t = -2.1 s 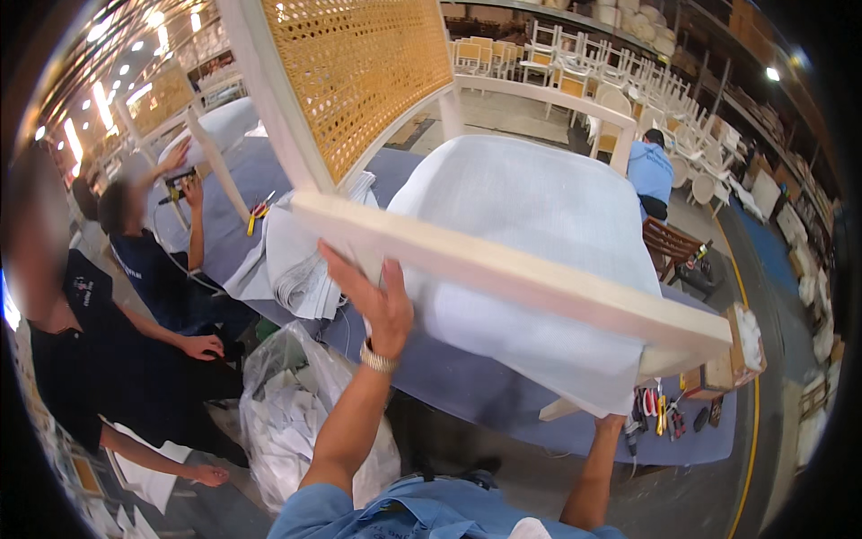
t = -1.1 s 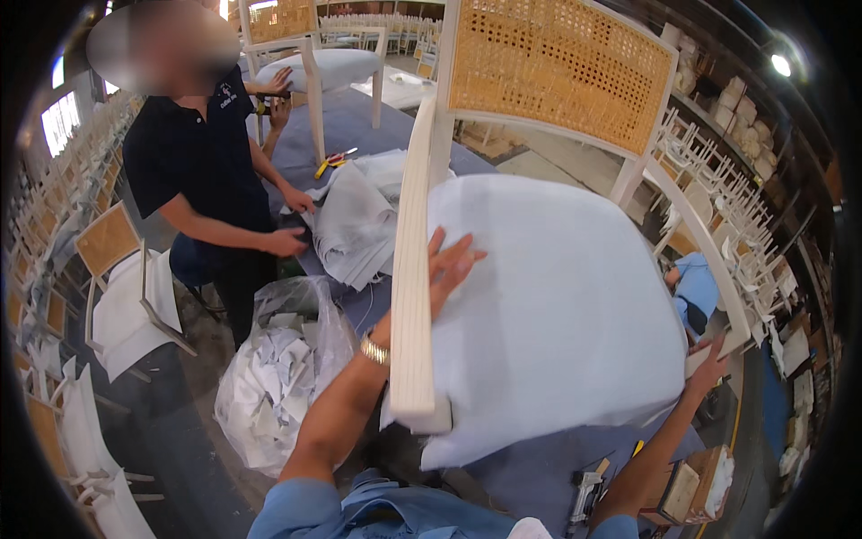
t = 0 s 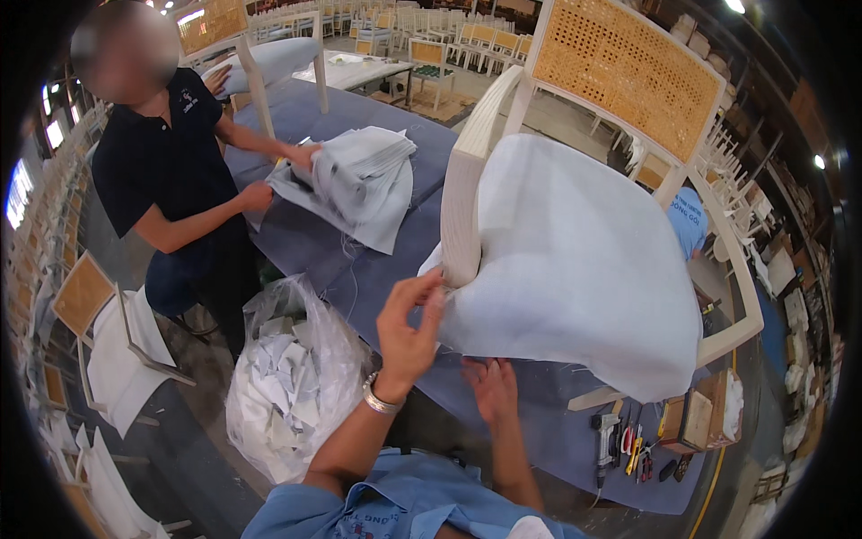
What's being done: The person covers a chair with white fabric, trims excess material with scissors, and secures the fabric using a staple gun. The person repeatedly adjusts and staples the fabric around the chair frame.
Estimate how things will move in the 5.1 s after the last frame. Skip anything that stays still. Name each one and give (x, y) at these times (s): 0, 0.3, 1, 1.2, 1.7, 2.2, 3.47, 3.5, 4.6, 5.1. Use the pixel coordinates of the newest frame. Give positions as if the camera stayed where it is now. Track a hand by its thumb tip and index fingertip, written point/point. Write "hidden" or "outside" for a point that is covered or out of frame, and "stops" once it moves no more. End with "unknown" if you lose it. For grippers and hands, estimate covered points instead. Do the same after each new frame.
white seat cover fabric: (572, 263) (581, 264) (583, 291) (574, 287) (566, 266) (550, 252) (502, 232) (507, 229) (543, 264) (538, 272)
left hand: (436, 289)/(435, 269) (476, 308)/(469, 287) (505, 308)/(483, 281) (499, 315)/(489, 288) (484, 319)/(473, 306) (493, 334)/(476, 327) (502, 359)/(500, 330) (505, 359)/(503, 330) (490, 332)/(488, 325) (488, 329)/(491, 316)
right hand: (493, 364)/(488, 345) (475, 340)/(461, 313) (506, 289)/(495, 264) (497, 289)/(490, 273) (500, 258)/(479, 245) (469, 254)/(455, 250) (497, 222)/(491, 204) (502, 225)/(501, 206) (501, 274)/(499, 236) (476, 307)/(496, 234)

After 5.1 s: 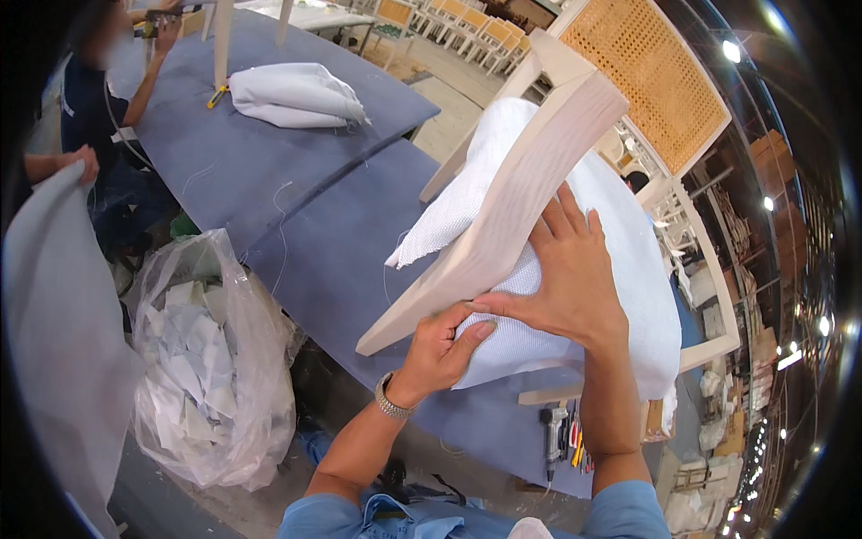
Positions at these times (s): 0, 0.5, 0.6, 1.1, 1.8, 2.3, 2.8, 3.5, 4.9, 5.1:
white seat cover fabric: (566, 263) (547, 250) (554, 259) (548, 263) (537, 250) (534, 249) (559, 250) (562, 274) (552, 264) (560, 262)
silver pneumatic staple gun: (554, 431) (554, 431) (554, 431) (554, 431) (554, 431) (554, 431) (554, 431) (554, 431) (488, 405) (482, 393)
left hand: (490, 328)/(489, 309) (495, 339)/(487, 305) (496, 344)/(476, 307) (489, 338)/(483, 328) (479, 331)/(490, 322) (480, 321)/(483, 301) (478, 268)/(482, 256) (438, 226)/(444, 220) (437, 259)/(443, 250) (425, 284)/(434, 273)
right hand: (481, 300)/(515, 205) (475, 298)/(507, 204) (479, 298)/(511, 206) (479, 314)/(522, 202) (486, 309)/(528, 226) (482, 314)/(529, 226) (478, 313)/(532, 204) (555, 432)/(538, 423) (438, 381)/(455, 357) (429, 367)/(450, 345)

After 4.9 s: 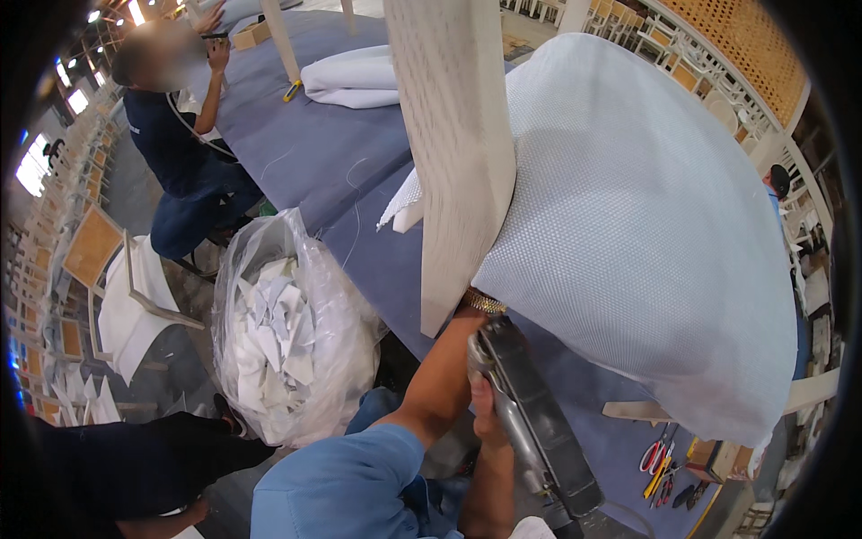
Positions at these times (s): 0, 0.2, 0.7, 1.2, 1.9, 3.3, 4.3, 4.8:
wooden armchair with cane back: (633, 162) (633, 162) (633, 162) (633, 162) (633, 162) (701, 166) (665, 154) (665, 154)
white seat cover fabric: (633, 236) (638, 231) (627, 221) (622, 230) (683, 261) (748, 284) (643, 232) (659, 227)
silver pneumatic staple gun: (532, 418) (526, 401) (530, 390) (517, 403) (614, 487) (634, 452) stops
left hand: (505, 232)/(516, 222) (488, 260)/(501, 248) (467, 333)/(483, 318) (501, 264)/(517, 255) (422, 265)/(391, 215) (761, 379)/(780, 344) (763, 415)/(790, 360) (763, 414)/(791, 361)
right hand: (480, 378)/(506, 351) (471, 359)/(499, 335) (481, 357)/(513, 337) (476, 371)/(497, 356) (616, 467)/(612, 456) (716, 425)/(728, 403) (737, 421)/(733, 405) (738, 427)/(731, 407)

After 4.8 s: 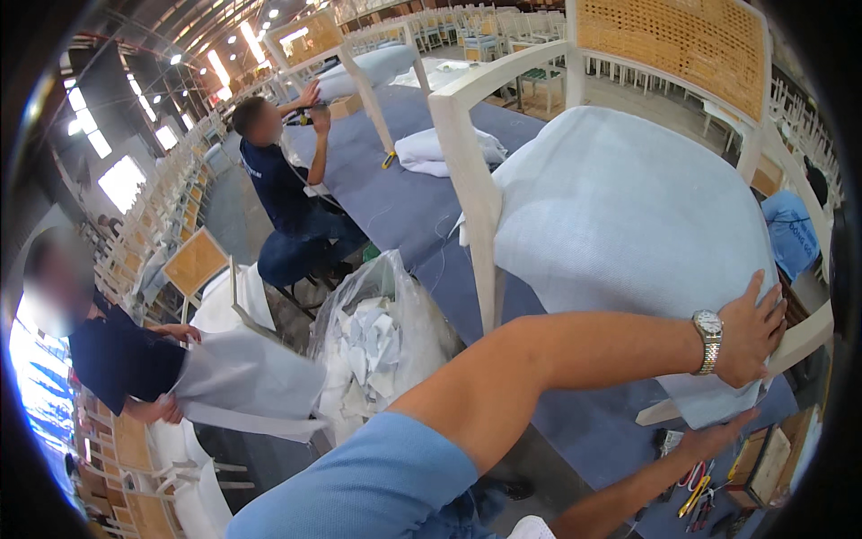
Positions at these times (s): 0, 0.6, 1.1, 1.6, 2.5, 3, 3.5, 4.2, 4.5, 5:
white seat cover fabric: (640, 236) (674, 258) (696, 277) (693, 267) (700, 285) (704, 294) (701, 302) (709, 303) (709, 303) (693, 315)
right hand: (753, 406)/(748, 393) (727, 400)/(739, 383) (733, 382)/(747, 376) (729, 378)/(733, 360) (722, 378)/(715, 373) (712, 377)/(704, 368) (695, 387)/(703, 375) (701, 385)/(698, 380) (702, 384)/(698, 378) (685, 384)/(685, 371)

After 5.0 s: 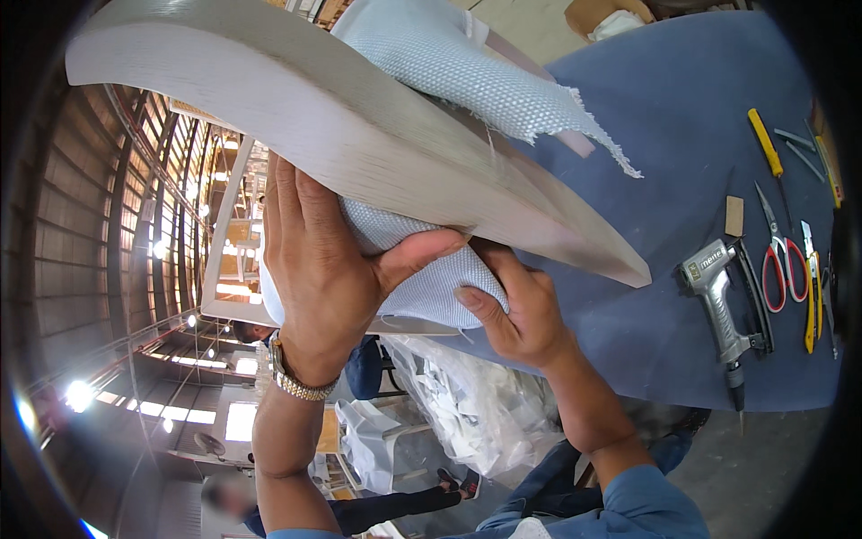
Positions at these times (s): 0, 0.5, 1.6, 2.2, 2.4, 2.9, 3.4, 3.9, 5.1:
white seat cover fabric: (384, 216) (388, 228) (395, 162) (318, 187) (277, 236) (295, 263) (302, 271) (305, 275) (320, 203)
silver pneumatic staple gun: (725, 305) (725, 305) (725, 305) (725, 305) (725, 305) (723, 286) (582, 323) (529, 334) (471, 356)
left hand: (445, 246)/(320, 131) (453, 245)/(307, 131) (463, 266)/(302, 159) (491, 231)/(336, 141) (501, 242)/(357, 135) (519, 231)/(353, 115) (509, 227)/(347, 120) (507, 224)/(346, 123) (474, 201)/(315, 151)
right hand: (453, 295)/(460, 267) (462, 278)/(472, 277) (468, 257)/(479, 201) (507, 217)/(489, 193) (602, 335)/(598, 305) (725, 309)/(735, 263) (590, 356)/(593, 267) (560, 344)/(537, 281) (518, 325)/(485, 295)

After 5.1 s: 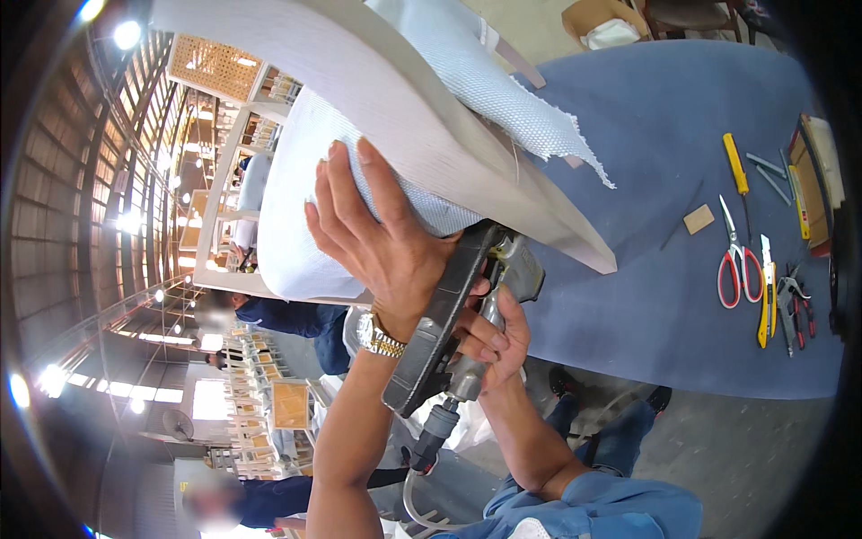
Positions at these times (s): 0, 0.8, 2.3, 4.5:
wooden armchair with cane back: (337, 141) (337, 141) (248, 216) (185, 358)
white seat cover fabric: (357, 182) (355, 205) (249, 303) (198, 366)
silver pneumatic staple gun: (465, 317) (459, 273) (664, 320) (243, 442)
left hand: (477, 190)/(361, 140) (445, 217)/(390, 117) (252, 315)/(289, 186) (150, 437)/(134, 441)
right hand: (503, 293)/(477, 267) (503, 278)/(487, 246) (681, 295)/(690, 260) unknown

